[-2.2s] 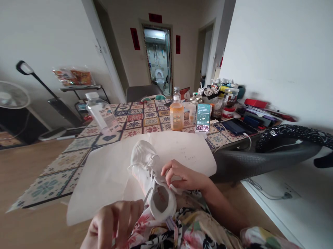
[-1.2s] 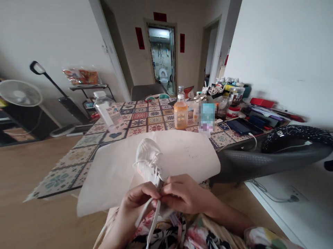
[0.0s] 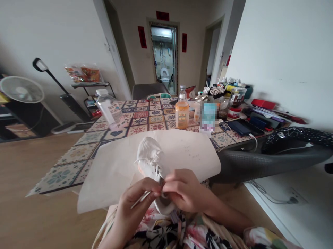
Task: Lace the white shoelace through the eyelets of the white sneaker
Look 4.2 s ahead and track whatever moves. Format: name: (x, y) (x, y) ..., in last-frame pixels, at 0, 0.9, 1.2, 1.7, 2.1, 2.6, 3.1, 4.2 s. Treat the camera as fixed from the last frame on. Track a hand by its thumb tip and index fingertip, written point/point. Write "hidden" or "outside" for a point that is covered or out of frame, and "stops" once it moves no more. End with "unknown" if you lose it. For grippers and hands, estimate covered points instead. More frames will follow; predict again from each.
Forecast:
white shoelace: (160, 183) (161, 177) (159, 178) (160, 179) (160, 177) (162, 178) stops
left hand: (158, 190)/(159, 196) (123, 171)/(123, 170) (148, 183)/(147, 188) (143, 191)/(138, 197) (148, 179)/(148, 185) (153, 184)/(157, 189) (162, 183)/(161, 182) (162, 181)/(159, 181)
right hand: (168, 192)/(161, 195) (197, 161)/(194, 167) (173, 174)/(178, 178) (174, 185)/(179, 185) (171, 177)/(171, 177) (171, 186)/(170, 185) (163, 178)/(162, 180) (165, 178)/(162, 180)

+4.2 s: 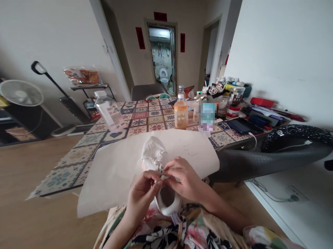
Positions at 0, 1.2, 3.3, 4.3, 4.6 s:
white shoelace: (162, 176) (162, 179) (162, 178) (165, 184) (162, 183)
left hand: (162, 181)/(159, 182) (154, 169)/(154, 177) unknown
right hand: (165, 178)/(162, 181) (164, 196)/(170, 198) (187, 167)/(183, 173) (167, 186)/(170, 193) (166, 189)/(162, 190)

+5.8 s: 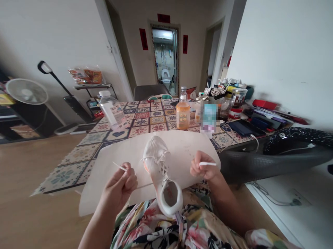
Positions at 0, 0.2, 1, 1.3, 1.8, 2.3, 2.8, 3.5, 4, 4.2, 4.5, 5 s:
white shoelace: (165, 177) (163, 178) (163, 177) (164, 175) (162, 178) (163, 175) (164, 177) (163, 179) (161, 177) (162, 179) (166, 182) (165, 185)
left hand: (131, 170)/(130, 169) (147, 178)/(149, 178) (153, 188)/(156, 194) (154, 180)/(157, 184) (162, 180)/(162, 176) (162, 180)/(160, 182) (162, 180)/(163, 182) (162, 176)/(159, 183) (158, 169)/(156, 173) (156, 177)/(153, 176) (163, 189)/(164, 183) (165, 189)/(160, 195)
right hand: (200, 165)/(199, 169) (185, 176)/(190, 181) (176, 181)/(174, 180) (173, 176)/(171, 177) (164, 183)/(162, 183) (167, 179)/(164, 175) (165, 181)/(165, 182) (165, 192)/(166, 195) (163, 197)/(169, 199) (165, 187)/(166, 187) (187, 245)/(188, 238) (169, 186)/(163, 185)

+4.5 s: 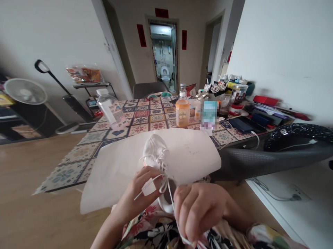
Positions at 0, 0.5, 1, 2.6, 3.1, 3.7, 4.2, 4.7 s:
left hand: (163, 187)/(164, 181) (165, 187)/(160, 193) (158, 187)/(160, 195) unknown
right hand: (186, 242)/(188, 234) (169, 184)/(163, 182) (170, 187)/(166, 186) (174, 177)/(169, 176) (177, 185)/(177, 187) (178, 165)/(180, 171) (168, 191)/(162, 190) (170, 180)/(169, 187)

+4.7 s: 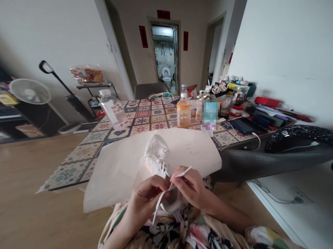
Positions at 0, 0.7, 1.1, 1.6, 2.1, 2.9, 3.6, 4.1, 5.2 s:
white shoelace: (169, 185) (164, 183) (164, 172) (164, 175) stops
left hand: (169, 193)/(166, 195) (160, 185)/(159, 189) (142, 170)/(140, 177) (142, 172)/(147, 176) (152, 184)/(149, 190) (155, 175)/(158, 181) (163, 178)/(163, 180) (162, 178)/(163, 179) (157, 161)/(156, 157)
right hand: (171, 181)/(170, 187) (165, 191)/(162, 188) (190, 167)/(188, 170) (188, 161)/(190, 171) (177, 176)/(180, 177) (177, 173)/(176, 174) (165, 182)/(166, 180) (166, 179)/(162, 175) (165, 196)/(170, 200)

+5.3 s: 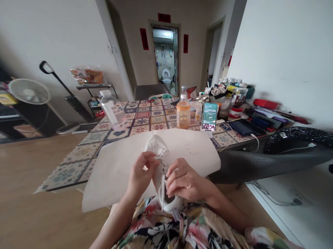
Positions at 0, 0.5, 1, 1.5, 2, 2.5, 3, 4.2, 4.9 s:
left hand: (156, 161)/(155, 157) (162, 184)/(162, 179) (163, 181)/(164, 181) (165, 180)/(163, 184) (142, 183)/(142, 192) (126, 208)/(119, 223) (167, 196)/(165, 190) (159, 188)/(159, 192) (126, 166)/(122, 170)
right hand: (164, 196)/(169, 200) (166, 188)/(169, 189) (172, 176)/(170, 178) (171, 184)/(169, 183) (184, 182)/(186, 183) (199, 157)/(196, 160) (167, 197)/(162, 196) (161, 193)/(161, 191) (204, 157)/(201, 163)

